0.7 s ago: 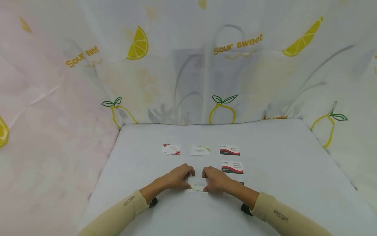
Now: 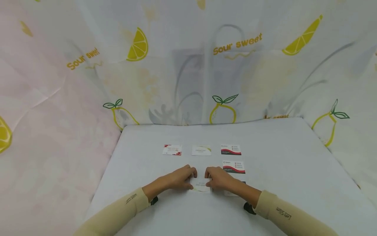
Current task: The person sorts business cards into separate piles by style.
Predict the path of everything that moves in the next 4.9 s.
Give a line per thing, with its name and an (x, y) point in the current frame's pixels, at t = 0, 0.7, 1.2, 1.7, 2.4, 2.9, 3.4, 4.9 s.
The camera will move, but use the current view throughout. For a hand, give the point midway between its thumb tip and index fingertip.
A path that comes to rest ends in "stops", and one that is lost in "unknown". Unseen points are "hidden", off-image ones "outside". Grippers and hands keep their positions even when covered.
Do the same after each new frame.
white and yellow business card: (200, 185) (202, 180) (200, 176) (199, 172) (201, 161) (202, 152) stops
left hand: (191, 184) (194, 181) (192, 177) (192, 172) (193, 163) (194, 153) stops
right hand: (202, 183) (204, 176) (202, 179) (202, 174) (202, 164) (203, 153) stops

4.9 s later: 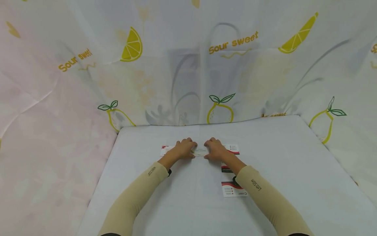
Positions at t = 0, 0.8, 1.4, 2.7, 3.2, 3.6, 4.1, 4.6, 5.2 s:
left hand: (193, 152) (192, 152) (192, 152) (191, 152) (190, 152) (192, 150) (205, 151) (217, 148) (219, 151)
right hand: (201, 152) (200, 152) (200, 152) (201, 153) (201, 152) (202, 150) (222, 148) (230, 149) (229, 151)

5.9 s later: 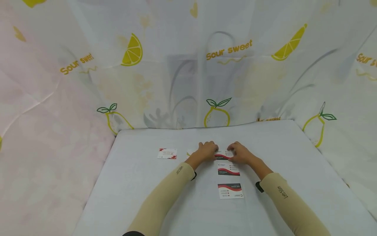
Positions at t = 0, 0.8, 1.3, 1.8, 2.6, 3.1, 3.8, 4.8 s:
left hand: (214, 155) (214, 156) (214, 156) (214, 156) (214, 156) (214, 156) (218, 159) (218, 170)
right hand: (225, 156) (225, 155) (225, 156) (225, 156) (225, 156) (226, 156) (229, 155) (230, 170)

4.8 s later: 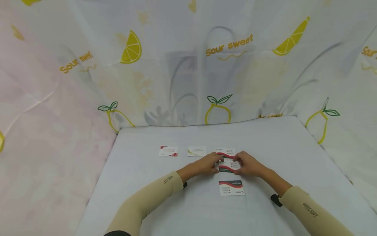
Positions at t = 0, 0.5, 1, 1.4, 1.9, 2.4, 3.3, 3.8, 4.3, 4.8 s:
red and black wave business card: (229, 166) (229, 167) (230, 167) (229, 166) (228, 167) (226, 163) (227, 155) stops
left hand: (219, 168) (219, 167) (220, 168) (220, 167) (219, 168) (217, 164) (218, 156) stops
right hand: (231, 167) (230, 168) (230, 169) (231, 166) (232, 163) (228, 164) (228, 157) (227, 153) stops

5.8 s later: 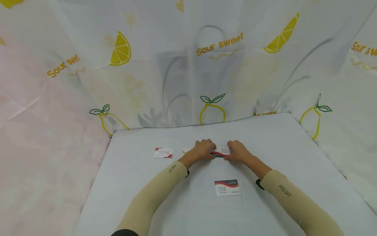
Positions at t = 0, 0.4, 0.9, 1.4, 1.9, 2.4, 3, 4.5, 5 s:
red and black wave business card: (227, 187) (227, 187) (227, 187) (227, 187) (227, 187) (227, 187) (227, 187) (225, 183) (223, 174)
left hand: (213, 153) (213, 154) (213, 154) (213, 154) (213, 156) (216, 174) (217, 187) (217, 184) (216, 176)
right hand: (223, 152) (222, 151) (222, 151) (222, 153) (225, 155) (226, 165) (226, 182) (225, 179) (224, 177)

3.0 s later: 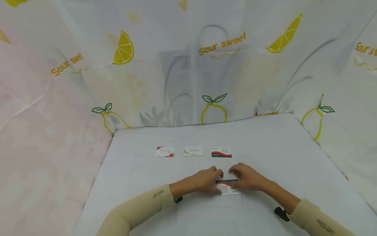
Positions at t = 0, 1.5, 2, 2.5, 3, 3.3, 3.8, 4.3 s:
red and black wave business card: (228, 187) (226, 182) (224, 174) (223, 163) (222, 153) stops
left hand: (219, 187) (219, 183) (217, 175) (215, 165) (214, 154) stops
right hand: (227, 181) (227, 178) (225, 176) (224, 165) (222, 154) stops

